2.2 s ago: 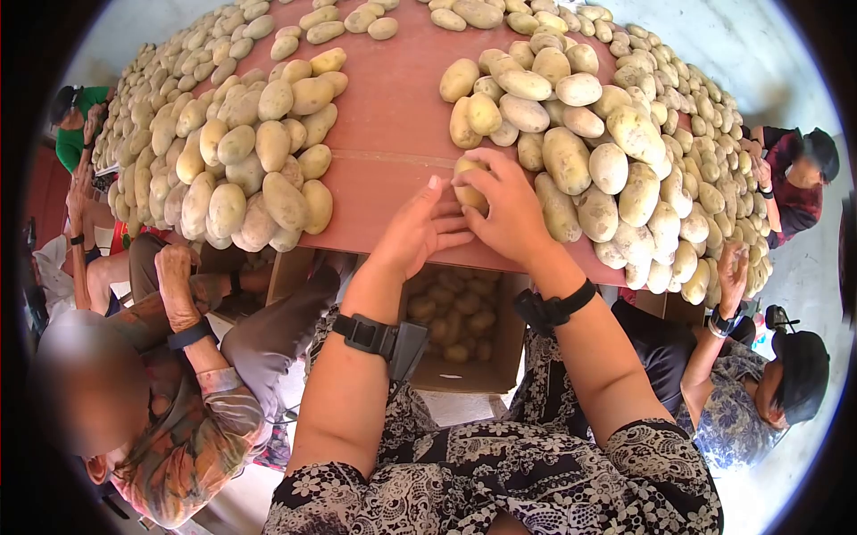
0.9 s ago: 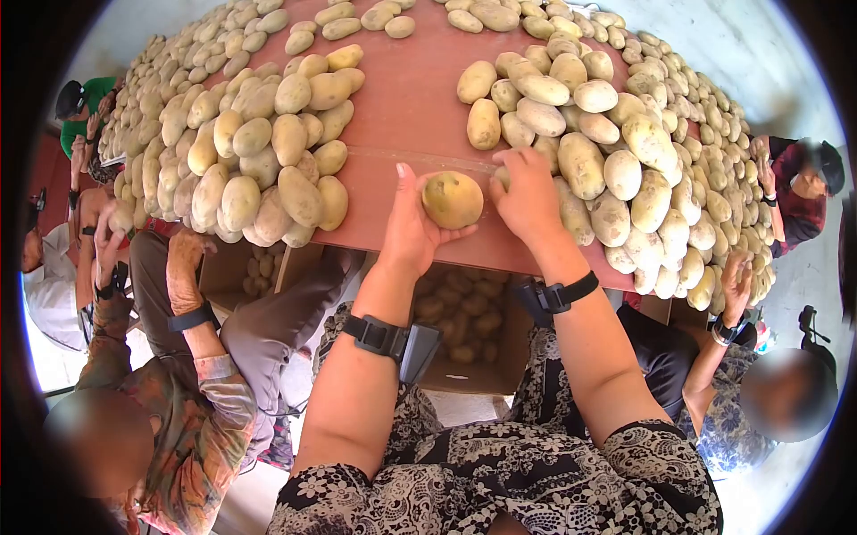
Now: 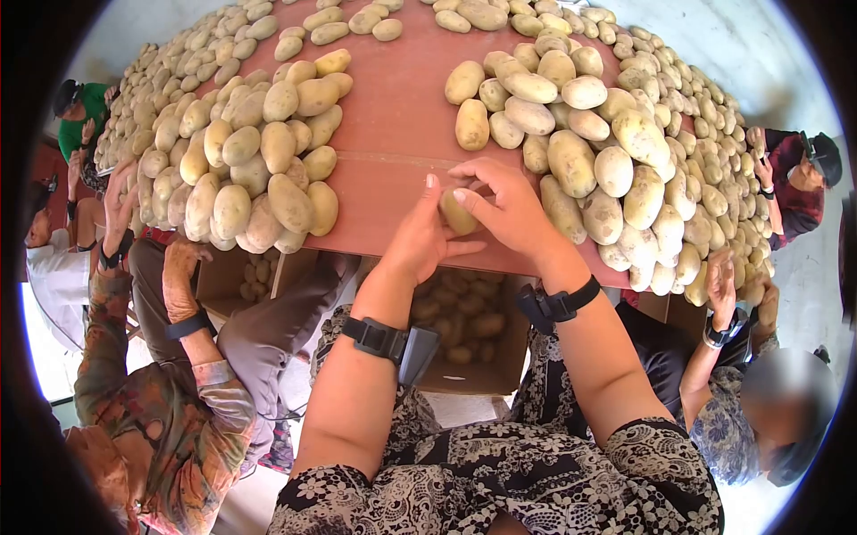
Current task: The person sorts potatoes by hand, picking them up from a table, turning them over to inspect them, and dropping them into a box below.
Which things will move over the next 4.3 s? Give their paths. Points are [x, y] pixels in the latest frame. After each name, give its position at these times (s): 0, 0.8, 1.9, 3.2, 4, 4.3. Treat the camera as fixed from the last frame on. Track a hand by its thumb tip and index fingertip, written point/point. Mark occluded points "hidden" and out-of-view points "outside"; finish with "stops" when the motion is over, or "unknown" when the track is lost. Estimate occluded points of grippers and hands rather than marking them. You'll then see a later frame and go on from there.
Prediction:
small yellow potato: [459, 210] [441, 221] [464, 246] hidden hidden hidden
oblong golden potato: [471, 124] [471, 124] [506, 168] [482, 236] [463, 225] [458, 227]
left hand: [429, 173]/[469, 191] [416, 174]/[460, 198] [445, 179]/[494, 211] [448, 180]/[486, 213] [432, 175]/[460, 195] [429, 176]/[456, 196]
right hand: [465, 195]/[460, 170] [478, 178]/[473, 129] [504, 205]/[494, 168] [542, 159]/[551, 114] [513, 172]/[504, 152] [491, 199]/[480, 173]

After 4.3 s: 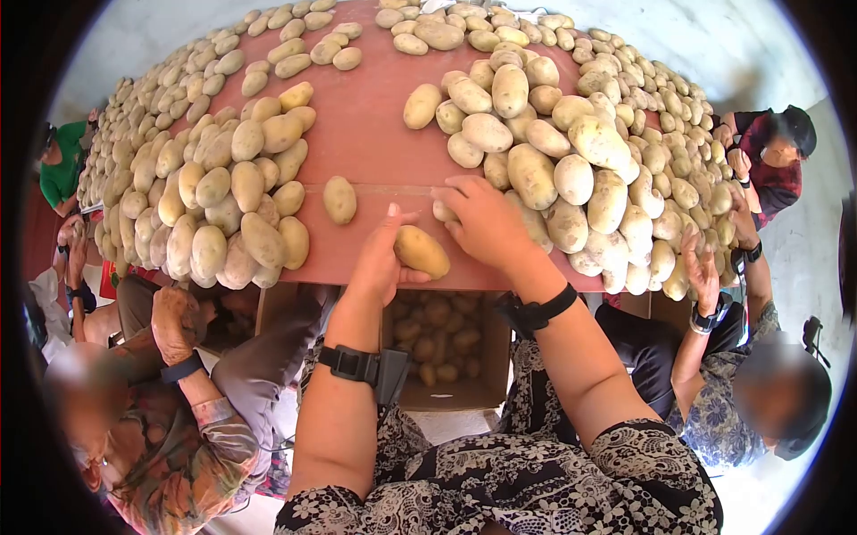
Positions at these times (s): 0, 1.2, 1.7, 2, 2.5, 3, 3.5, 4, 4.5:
pale oval speckled potato: [340, 199] [333, 195] [342, 196] [385, 197] [417, 222] [415, 209] [416, 214] [420, 235] [432, 239]
left hand: [390, 204]/[420, 220] [350, 211]/[343, 197] [356, 214]/[341, 197] [374, 212]/[364, 197] [420, 241]/[418, 201] [387, 195]/[418, 197] [376, 194]/[429, 205] [407, 221]/[428, 201] [428, 253]/[436, 201]

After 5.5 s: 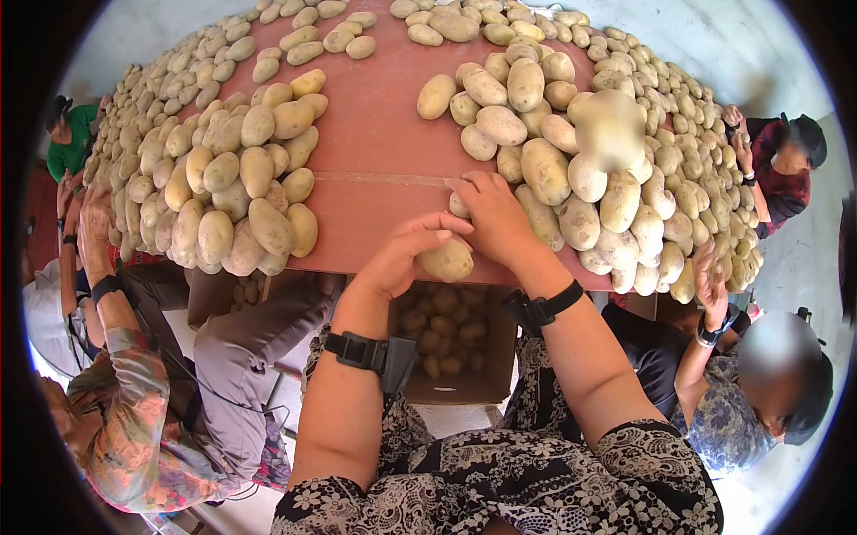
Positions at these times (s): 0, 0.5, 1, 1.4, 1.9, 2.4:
pale oval speckled potato: [446, 257] [450, 260] [452, 262] [453, 262] [448, 260] [449, 279]
left hand: [446, 231]/[467, 229] [454, 239]/[471, 233] [455, 242]/[471, 235] [456, 241]/[472, 235] [434, 207]/[470, 232] [435, 208]/[476, 250]

